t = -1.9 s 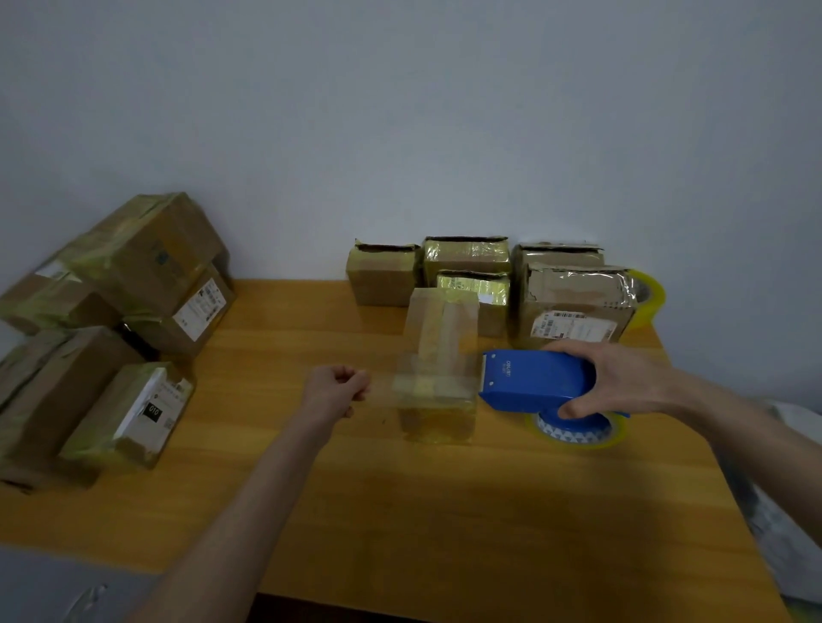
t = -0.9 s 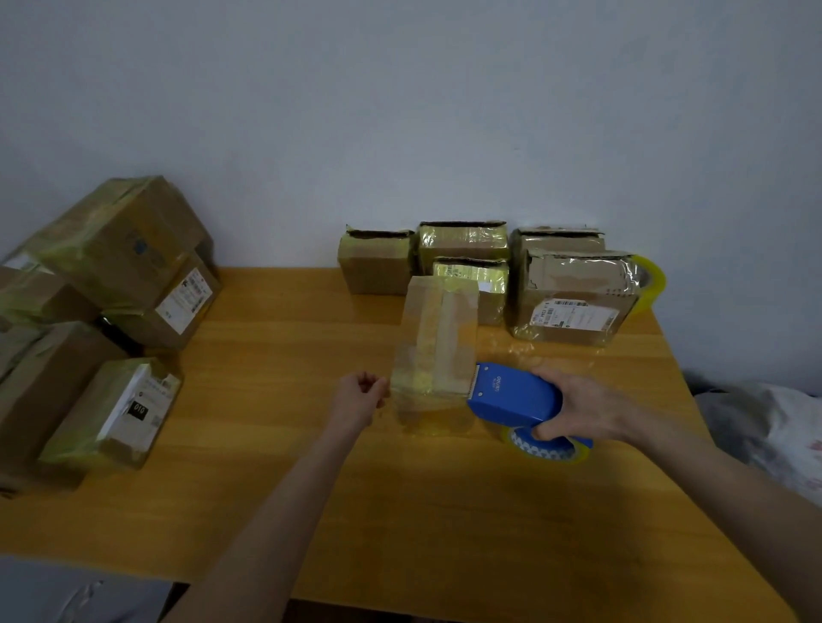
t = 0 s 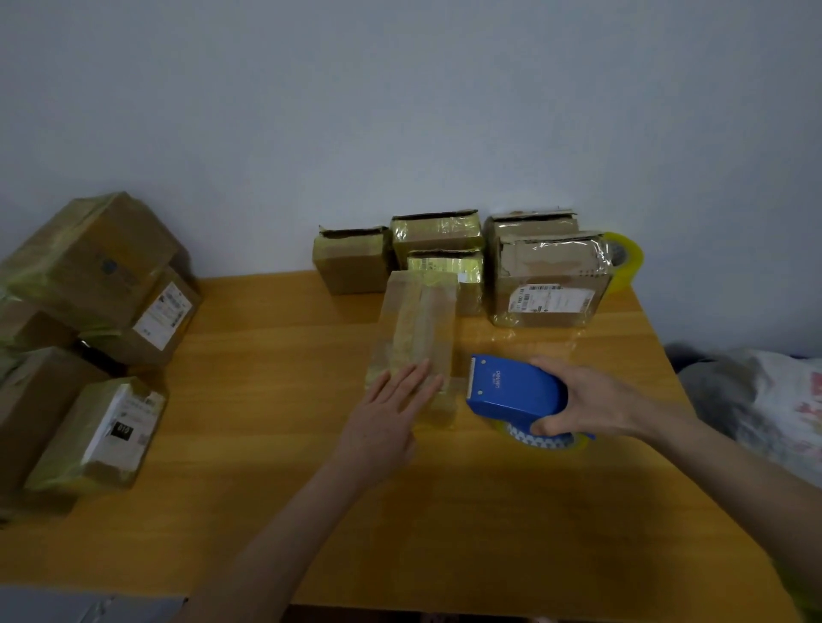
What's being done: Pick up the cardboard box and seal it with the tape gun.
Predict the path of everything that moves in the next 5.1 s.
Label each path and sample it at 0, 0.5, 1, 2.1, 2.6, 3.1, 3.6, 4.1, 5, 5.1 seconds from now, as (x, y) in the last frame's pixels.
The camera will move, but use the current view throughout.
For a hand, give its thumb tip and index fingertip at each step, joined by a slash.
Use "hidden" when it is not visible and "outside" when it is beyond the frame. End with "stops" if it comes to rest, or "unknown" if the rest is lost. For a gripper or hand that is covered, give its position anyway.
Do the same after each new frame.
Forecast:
blue tape gun: (527, 401) (513, 401) (539, 379) (550, 388) stops
long taped cardboard box: (415, 344) (415, 344) (415, 344) (416, 350) (418, 349) (421, 348) (421, 347) (425, 348) (212, 311) (202, 316)
left hand: (413, 427)/(437, 371) (417, 426)/(441, 372) (421, 431)/(442, 371) (381, 377)/(380, 360) (381, 384)/(374, 376) (412, 392)/(387, 333) (391, 398)/(368, 334) (396, 343)/(384, 330) (150, 329)/(140, 309) (132, 328)/(131, 316)
right hand: (532, 430)/(517, 374) (507, 423)/(503, 385) (514, 382)/(522, 356) (429, 373)/(449, 366) (434, 390)/(453, 357) (405, 383)/(439, 326) (430, 399)/(439, 330) (415, 359)/(448, 340) (165, 342)/(202, 320) (155, 343)/(191, 324)

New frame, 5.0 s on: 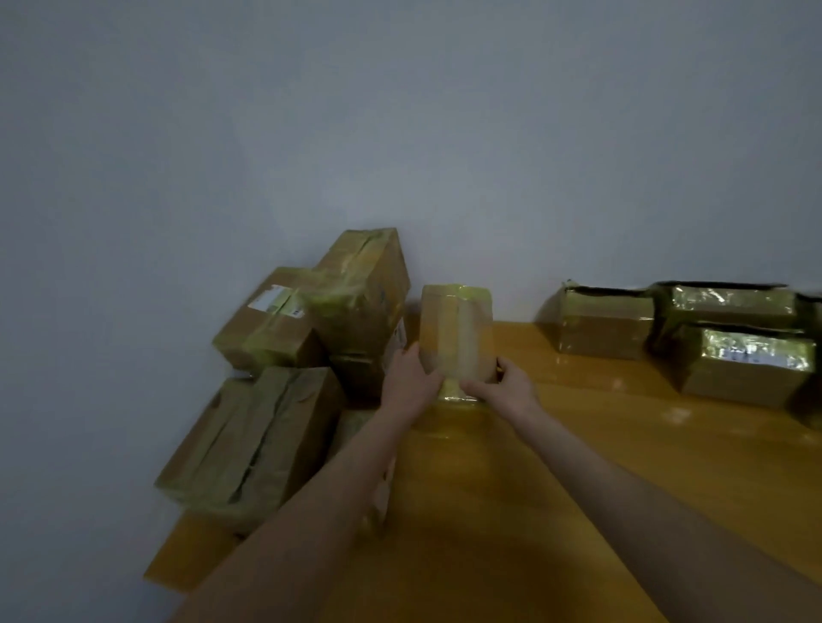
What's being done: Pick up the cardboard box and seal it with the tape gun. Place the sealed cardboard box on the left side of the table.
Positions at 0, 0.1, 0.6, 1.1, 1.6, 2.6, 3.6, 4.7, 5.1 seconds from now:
long taped cardboard box: (457, 353) (441, 356) (428, 360) (416, 359) stops
left hand: (442, 367)/(421, 344) (419, 363)/(409, 349) (403, 351)/(400, 320) (475, 358)/(484, 334) (726, 409)/(727, 372) outside outside/(790, 399) outside outside/(812, 474)
right hand: (457, 384)/(479, 365) (438, 382)/(460, 367) (423, 362)/(456, 346) (515, 377)/(542, 340) (775, 434)/(802, 386) outside outside outside outside

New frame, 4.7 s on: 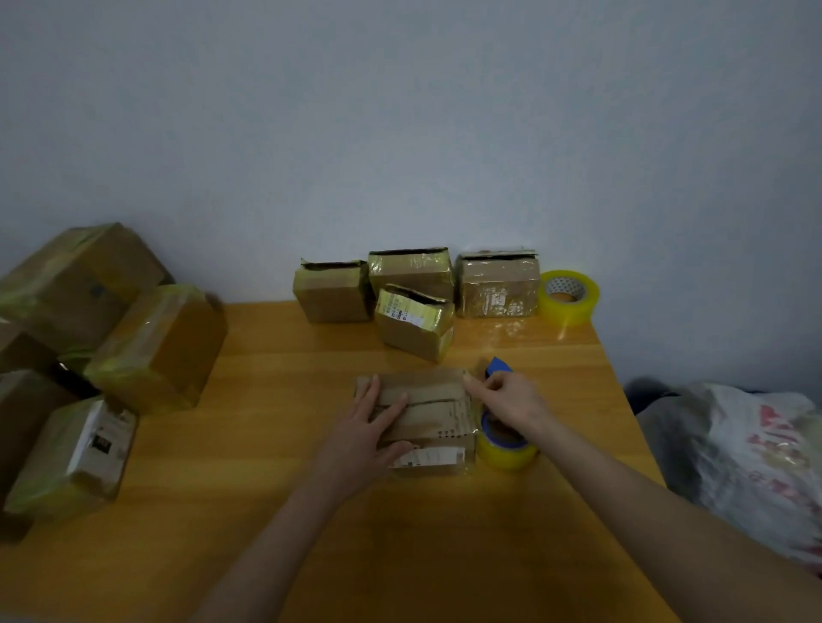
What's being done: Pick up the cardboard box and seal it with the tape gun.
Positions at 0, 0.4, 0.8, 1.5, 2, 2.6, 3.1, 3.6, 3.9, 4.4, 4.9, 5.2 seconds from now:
blue tape gun: (506, 426) (509, 416) (531, 350) (480, 365) (490, 361) (480, 361) (510, 359) (503, 373) (506, 374) (500, 373) (571, 391) (511, 389)
cardboard box with white label: (417, 419) (418, 415) (437, 415) (470, 427) (468, 429) (468, 429) (468, 429) (468, 429) (468, 429) (471, 427) (475, 419) (433, 411)
left hand: (408, 442)/(401, 390) (398, 445)/(389, 389) (415, 441)/(405, 387) (443, 433)/(433, 386) (433, 358)/(436, 365) (415, 355)/(418, 359) (369, 371)/(373, 380) (397, 400)/(398, 406) (394, 401)/(380, 381) (452, 436)/(435, 372) (440, 431)/(427, 376) (401, 430)/(387, 378)
right hand: (463, 373)/(486, 400) (514, 424)/(533, 425) (541, 365)/(545, 358) (494, 386)/(479, 342) (506, 389)/(487, 342) (495, 384)/(478, 340) (513, 373)/(497, 331) (503, 381)/(489, 345) (502, 381)/(492, 344) (501, 387)/(486, 342) (585, 415)/(560, 366) (526, 417)/(510, 365)

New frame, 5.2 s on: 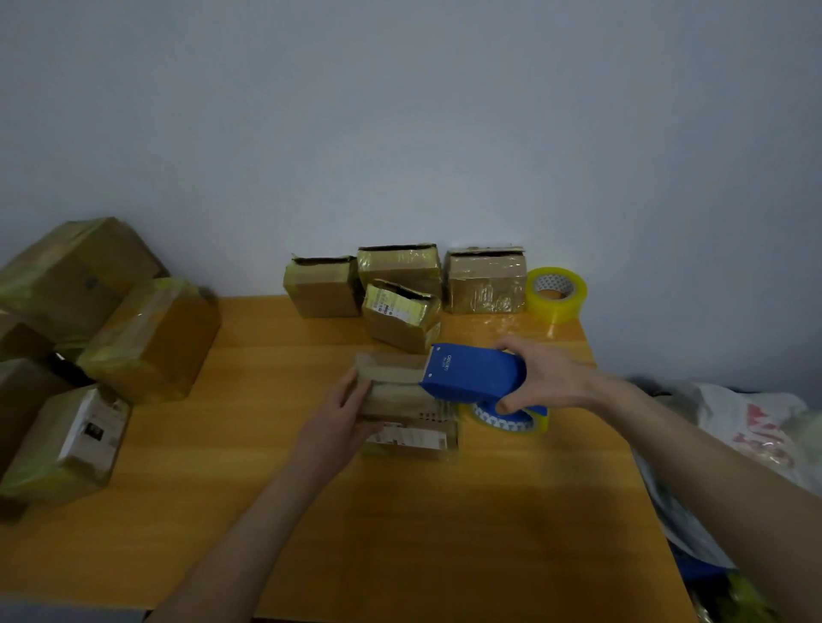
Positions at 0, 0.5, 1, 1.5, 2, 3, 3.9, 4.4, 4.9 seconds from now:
blue tape gun: (485, 383) (478, 382) (501, 384) (525, 407) (539, 415) (521, 403) (521, 413) (530, 428) (538, 374)
cardboard box with white label: (406, 403) (394, 405) (397, 403) (403, 402) (405, 398) (402, 397) (402, 400) (407, 398) (404, 386)
left hand: (379, 423)/(367, 372) (409, 418)/(406, 370) (398, 419)/(404, 375) (426, 428)/(414, 371) (449, 425)/(446, 372) (446, 424)/(449, 375) (442, 424)/(450, 375) (446, 426)/(453, 378) (459, 393)/(445, 353)
right hand: (498, 410)/(486, 360) (484, 401)/(467, 354) (517, 400)/(492, 361) (538, 433)/(514, 386) (542, 441)/(520, 384) (514, 422)/(492, 385) (509, 431)/(502, 390) (507, 440)/(510, 402) (517, 364)/(531, 371)

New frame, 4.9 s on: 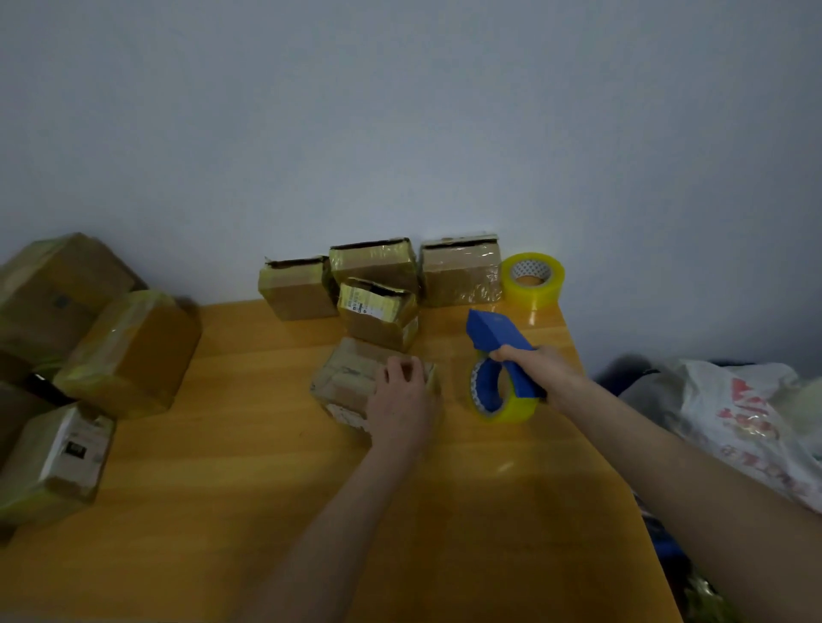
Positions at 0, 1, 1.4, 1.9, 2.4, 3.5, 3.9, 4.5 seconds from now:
blue tape gun: (503, 366) (504, 377) (504, 377) (504, 384) (493, 355) (442, 394) (484, 407) (479, 404)
cardboard box with white label: (372, 387) (399, 382) (396, 384) stops
left hand: (429, 389)/(414, 350) (400, 418)/(402, 369) (401, 420)/(393, 363) (401, 420)/(394, 362) (388, 361)/(368, 328) (337, 384)/(333, 399) (323, 411)/(320, 432) (331, 414)/(328, 430)
right hand: (487, 357)/(504, 362) (410, 389)/(421, 364) (432, 369)/(447, 369) (522, 391)/(535, 393) (490, 359)/(504, 339) (465, 412)/(439, 356) (506, 425)/(479, 378) (498, 425)/(471, 376)

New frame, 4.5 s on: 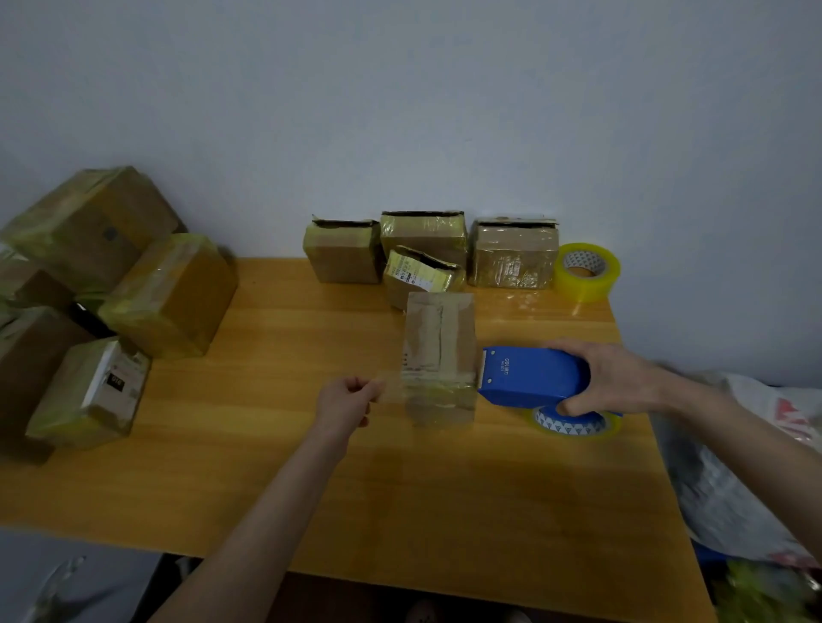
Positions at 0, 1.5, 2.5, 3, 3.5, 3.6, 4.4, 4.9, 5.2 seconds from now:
blue tape gun: (548, 387) (554, 406) (566, 361) (536, 382) (554, 381) stops
left hand: (381, 378)/(377, 394) (443, 416)/(464, 366) (450, 415)/(468, 363) (378, 381)/(380, 354) (411, 375)/(406, 365) (410, 382)/(405, 371) (425, 383)/(401, 331) (406, 388)/(406, 356) (395, 389)/(402, 370)
right hand: (558, 411)/(533, 358) (558, 427)/(530, 378) (546, 348)/(561, 337) (534, 354)/(557, 379) (466, 371)/(471, 395) (467, 374)/(470, 392) (447, 383)/(465, 326) (455, 395)/(461, 330) (474, 390)/(461, 333)

